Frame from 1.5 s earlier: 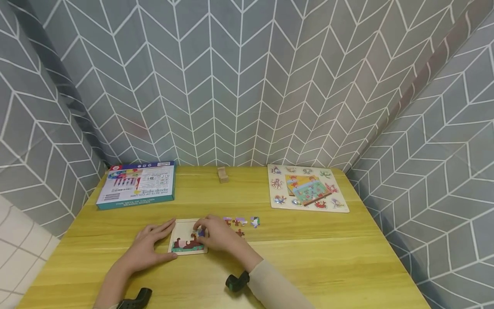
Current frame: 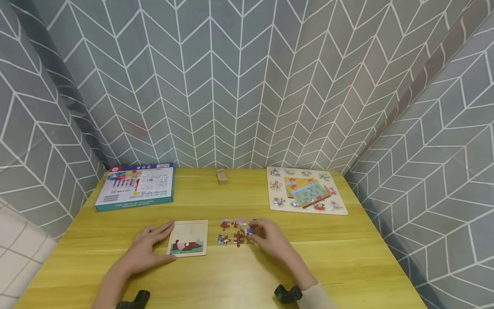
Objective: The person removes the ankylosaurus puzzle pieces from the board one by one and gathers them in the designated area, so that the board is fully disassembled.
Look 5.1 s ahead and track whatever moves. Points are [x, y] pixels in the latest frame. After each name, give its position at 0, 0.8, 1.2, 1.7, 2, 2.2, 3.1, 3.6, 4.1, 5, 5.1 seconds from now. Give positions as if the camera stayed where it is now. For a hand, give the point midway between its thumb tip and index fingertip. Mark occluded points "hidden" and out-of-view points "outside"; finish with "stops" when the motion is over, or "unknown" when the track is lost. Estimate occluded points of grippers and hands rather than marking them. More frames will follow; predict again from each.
right hand: [245, 233] [253, 240] [253, 239] [252, 235] [232, 230] [216, 231] [177, 245] [176, 245] stops

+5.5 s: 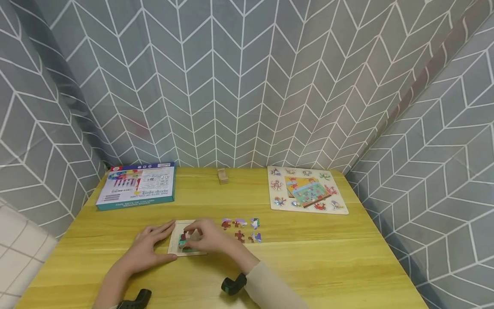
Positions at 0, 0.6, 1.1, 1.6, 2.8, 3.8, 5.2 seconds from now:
brown and teal corner puzzle piece: [184, 241] [222, 254] [223, 258] stops
brown puzzle piece with teal edge: [187, 250] [187, 250] [187, 250] [187, 250] [187, 246] [188, 247] [220, 241]
right hand: [181, 239] [221, 256] [223, 261] [222, 260] [182, 242] [186, 246] [217, 241]

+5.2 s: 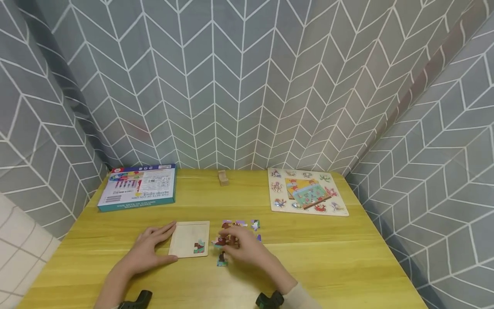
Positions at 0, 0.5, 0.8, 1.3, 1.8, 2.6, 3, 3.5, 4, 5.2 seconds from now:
brown puzzle piece with teal edge: [220, 243] [240, 262] stops
teal corner puzzle piece with brown patch: [199, 247] [199, 247] [199, 247] [199, 247] [199, 247] [199, 247] [200, 246] [200, 246] [200, 245] [255, 256]
right hand: [217, 243] [238, 264] [238, 265] [237, 263] [236, 257] [195, 247] [192, 253] [194, 252] [193, 251] [251, 257]

